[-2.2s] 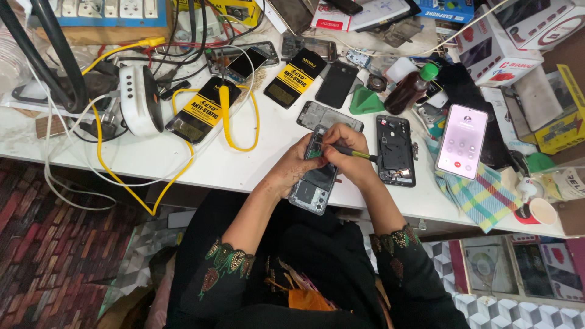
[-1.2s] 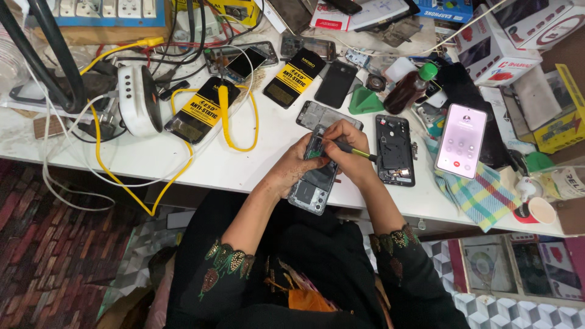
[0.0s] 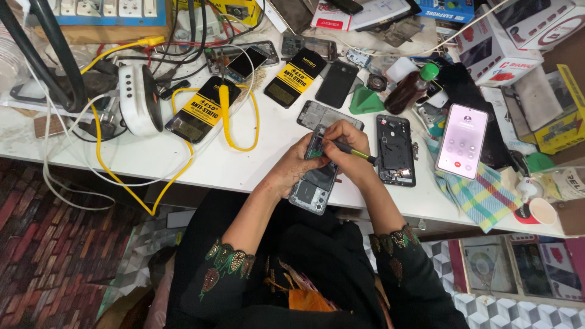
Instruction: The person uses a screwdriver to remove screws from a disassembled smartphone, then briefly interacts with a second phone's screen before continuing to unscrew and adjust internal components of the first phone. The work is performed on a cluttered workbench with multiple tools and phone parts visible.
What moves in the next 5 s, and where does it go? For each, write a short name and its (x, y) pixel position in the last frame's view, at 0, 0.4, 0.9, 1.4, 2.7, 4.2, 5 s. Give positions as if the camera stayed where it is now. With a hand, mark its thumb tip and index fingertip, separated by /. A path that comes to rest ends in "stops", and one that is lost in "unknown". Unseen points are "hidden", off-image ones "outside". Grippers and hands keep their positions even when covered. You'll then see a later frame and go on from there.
black and green screwdriver: (349, 150) (350, 154) (352, 136) (352, 135) (352, 135) (355, 146) (373, 141)
right hand: (325, 144)/(330, 142) (325, 149)/(326, 143) (327, 137)/(325, 136) (325, 139)/(325, 137) (324, 138)/(324, 138) (330, 142)/(334, 139) (349, 131)/(351, 126)

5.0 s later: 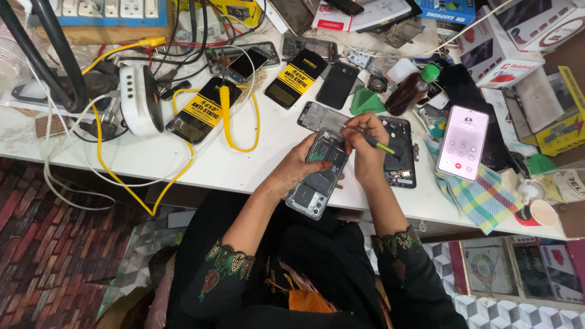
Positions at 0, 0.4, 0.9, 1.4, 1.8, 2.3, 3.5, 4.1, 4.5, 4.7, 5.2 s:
black and green screwdriver: (373, 142) (376, 125) (374, 122) (360, 126) (383, 127) (376, 129) (365, 131) (361, 131) (357, 132) (359, 132) (354, 147)
left hand: (332, 166)/(332, 133) (332, 162)/(333, 137) (327, 147)/(324, 125) (324, 144)/(328, 149) (325, 144)/(311, 117) (329, 156)/(328, 134) stops
right hand: (349, 131)/(351, 126) (351, 120)/(345, 116) (352, 122)/(344, 128) (339, 132)/(335, 137) (360, 119)/(354, 120) (348, 133)/(356, 128) (337, 132)/(344, 130) (334, 132)/(339, 130) (331, 133)/(337, 130) (332, 131)/(339, 129) (332, 146)/(335, 141)

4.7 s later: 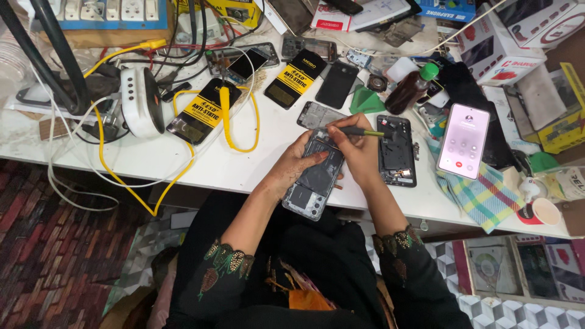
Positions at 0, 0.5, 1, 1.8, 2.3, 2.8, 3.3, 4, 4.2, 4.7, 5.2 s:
black and green screwdriver: (359, 132) (354, 147) (351, 147) (350, 148) (349, 147) (354, 150) (357, 148) (367, 143) (360, 141) (362, 131) (387, 132)
left hand: (328, 154)/(328, 133) (328, 154)/(330, 135) (328, 154)/(330, 135) (327, 153)/(329, 135) (326, 152)/(329, 136) (315, 138)/(324, 135) (319, 142)/(322, 142) (321, 142)/(322, 145) (322, 142)/(325, 123) (320, 143)/(322, 131) (317, 139)/(320, 129)
right hand: (332, 131)/(339, 128) (332, 145)/(335, 140) (331, 143)/(334, 140) (327, 145)/(331, 140) (328, 140)/(330, 135) (330, 142)/(334, 140) (336, 148)/(336, 146) (349, 129)/(350, 127) (342, 127)/(351, 119) (343, 120)/(348, 112) (375, 120)/(366, 121)

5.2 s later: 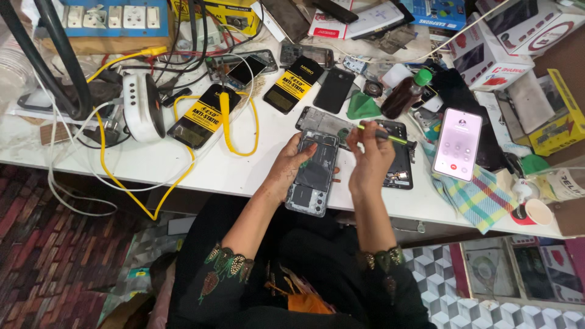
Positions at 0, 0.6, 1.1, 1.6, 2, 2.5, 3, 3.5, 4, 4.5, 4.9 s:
black and green screwdriver: (385, 136) (381, 152) (378, 150) (381, 152) (380, 150) (379, 151) (378, 153) (373, 151) (379, 152) (373, 151) (366, 160)
right hand: (372, 124)/(363, 126) (361, 141)/(360, 144) (359, 141)/(358, 143) (365, 140)/(362, 144) (359, 140)/(359, 143) (361, 140)/(360, 142) (359, 140)/(357, 143) (350, 139)/(350, 142) (360, 140)/(359, 144) (351, 139)/(351, 141) (353, 142)/(356, 138)

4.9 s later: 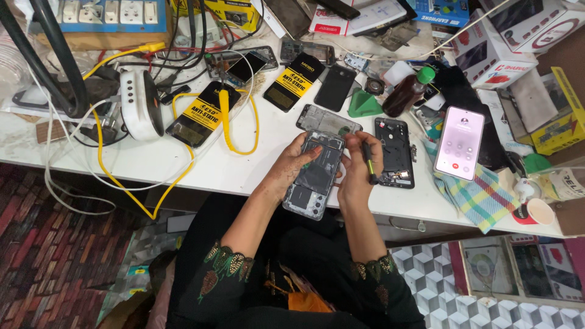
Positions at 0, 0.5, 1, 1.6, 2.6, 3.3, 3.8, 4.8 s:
black and green screwdriver: (367, 158) (365, 159) (369, 161) (371, 161) (377, 160) (469, 195) (467, 190) (474, 189)
right hand: (354, 140)/(357, 136) (348, 144)/(354, 143) (356, 140)/(363, 143) (359, 138)/(361, 139) (364, 138)/(360, 135) (469, 171)/(469, 171) (464, 171)/(465, 170) (464, 174)/(476, 168)

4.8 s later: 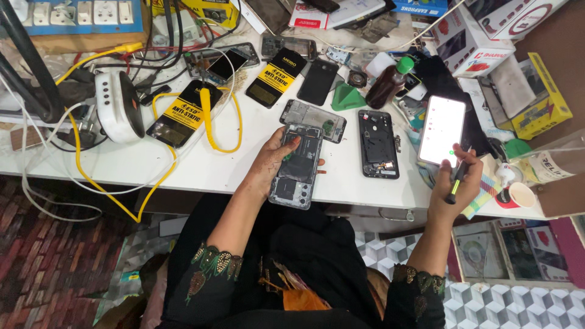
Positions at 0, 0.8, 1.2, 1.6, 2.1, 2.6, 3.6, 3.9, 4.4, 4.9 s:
black and green screwdriver: (458, 178) (460, 167) (464, 150) (473, 151) (468, 148) (473, 154) (453, 170) (446, 167) (442, 169) (441, 170)
right hand: (448, 164)/(458, 157) (448, 161)/(449, 150) (451, 145)/(451, 133) (457, 138)/(459, 132) (455, 137)/(455, 134) (455, 143)/(453, 137) (448, 162)/(449, 147) (440, 160)/(442, 147) (436, 156)/(440, 145) (438, 155)/(443, 146)

